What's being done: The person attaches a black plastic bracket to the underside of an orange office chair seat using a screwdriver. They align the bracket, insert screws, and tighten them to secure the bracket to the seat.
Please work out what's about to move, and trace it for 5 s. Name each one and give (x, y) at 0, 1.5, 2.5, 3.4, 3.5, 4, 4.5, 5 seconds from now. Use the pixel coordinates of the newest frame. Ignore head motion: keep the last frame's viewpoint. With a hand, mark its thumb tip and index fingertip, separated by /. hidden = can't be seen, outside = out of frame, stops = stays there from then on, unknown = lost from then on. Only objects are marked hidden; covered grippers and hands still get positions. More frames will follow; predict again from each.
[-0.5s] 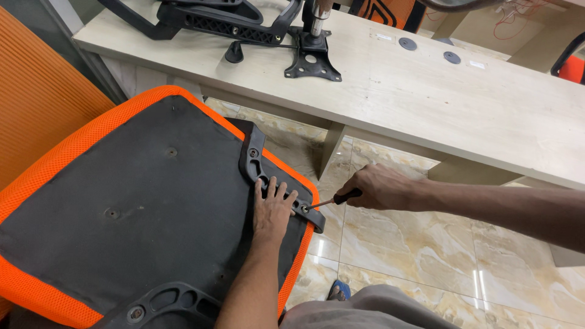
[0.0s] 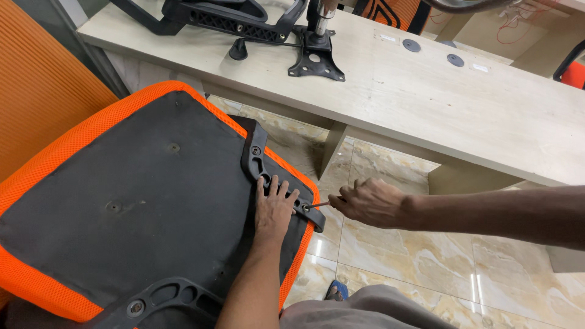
right hand: (346, 208)/(343, 194) (347, 201)/(340, 193) (349, 202)/(339, 194) (349, 204)/(343, 197) (350, 200)/(340, 193) (341, 201)/(339, 196) (345, 202)/(339, 198) (357, 203)/(333, 192)

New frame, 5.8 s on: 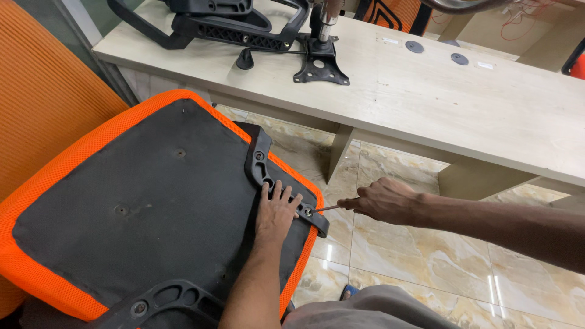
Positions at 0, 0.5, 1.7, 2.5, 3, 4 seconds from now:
black-handled screwdriver: (344, 206) (391, 215) (327, 188) (312, 190) (328, 183) (553, 233)
orange chair seat with black brackets: (162, 206) (162, 206) (206, 225) (201, 239) (221, 230) (399, 226)
left hand: (295, 214)/(299, 194) (300, 215)/(299, 196) (199, 281)/(160, 280) outside outside (297, 262)/(282, 267)
right hand: (356, 214)/(338, 203) (399, 226)/(391, 209) (319, 201)/(320, 189) (296, 193)/(297, 201) (313, 186)/(311, 196) (549, 239)/(516, 239)

